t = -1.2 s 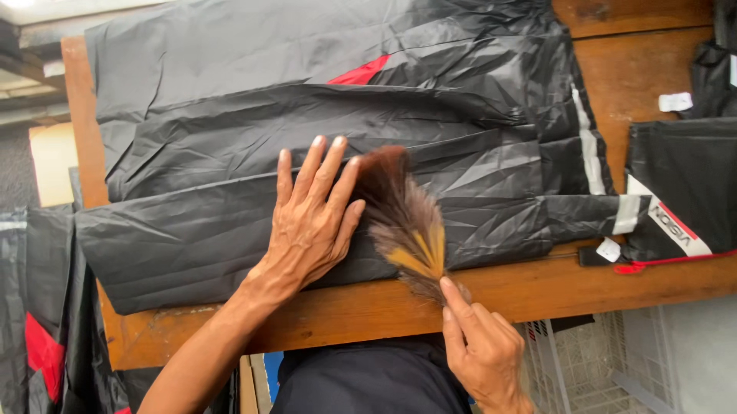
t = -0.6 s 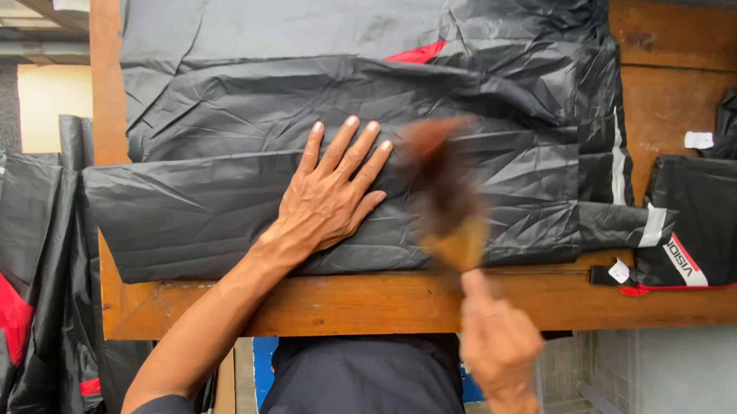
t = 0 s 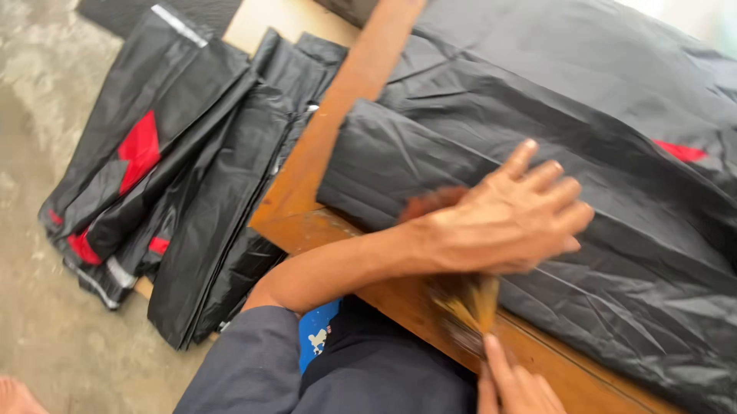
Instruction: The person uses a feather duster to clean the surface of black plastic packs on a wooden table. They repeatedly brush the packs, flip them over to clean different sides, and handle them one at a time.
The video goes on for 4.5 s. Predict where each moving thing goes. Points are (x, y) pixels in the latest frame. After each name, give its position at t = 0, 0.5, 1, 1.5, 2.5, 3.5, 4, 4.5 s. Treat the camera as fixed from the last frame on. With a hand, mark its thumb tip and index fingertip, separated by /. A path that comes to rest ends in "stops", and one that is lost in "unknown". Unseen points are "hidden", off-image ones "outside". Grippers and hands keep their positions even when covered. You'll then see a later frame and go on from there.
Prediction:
brown feather duster: (464, 299) (380, 173) (687, 315) (687, 346) (669, 328) outside outside hidden
black plastic raincoat with red patch and reflective stripe: (564, 161) (564, 161) (564, 161) (564, 161) (564, 161) (564, 161) (552, 225) (583, 214)
left hand: (577, 245)/(577, 211) (574, 297)/(587, 244) (484, 195)/(500, 146) (484, 198)/(502, 150) (567, 309)/(579, 305) (514, 122)/(560, 19) (511, 39)/(513, 20) (473, 87)/(483, 104)
right hand: (495, 363)/(494, 337) (440, 288)/(445, 304) (628, 391)/(641, 364) outside/(656, 388) (620, 398)/(677, 409) outside outside unknown

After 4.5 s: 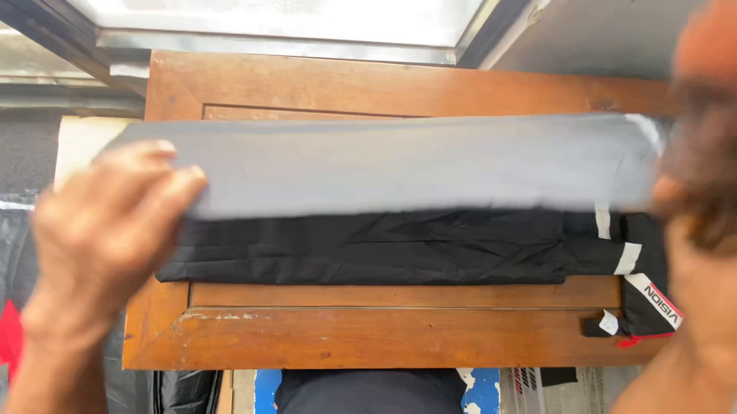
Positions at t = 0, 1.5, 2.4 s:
brown feather duster: hidden (631, 218) (589, 185)
black plastic raincoat with red patch and reflective stripe: (386, 195) (355, 208) (355, 208)
left hand: (176, 172)/(196, 179) (510, 261)/(521, 185) (496, 261)/(504, 186)

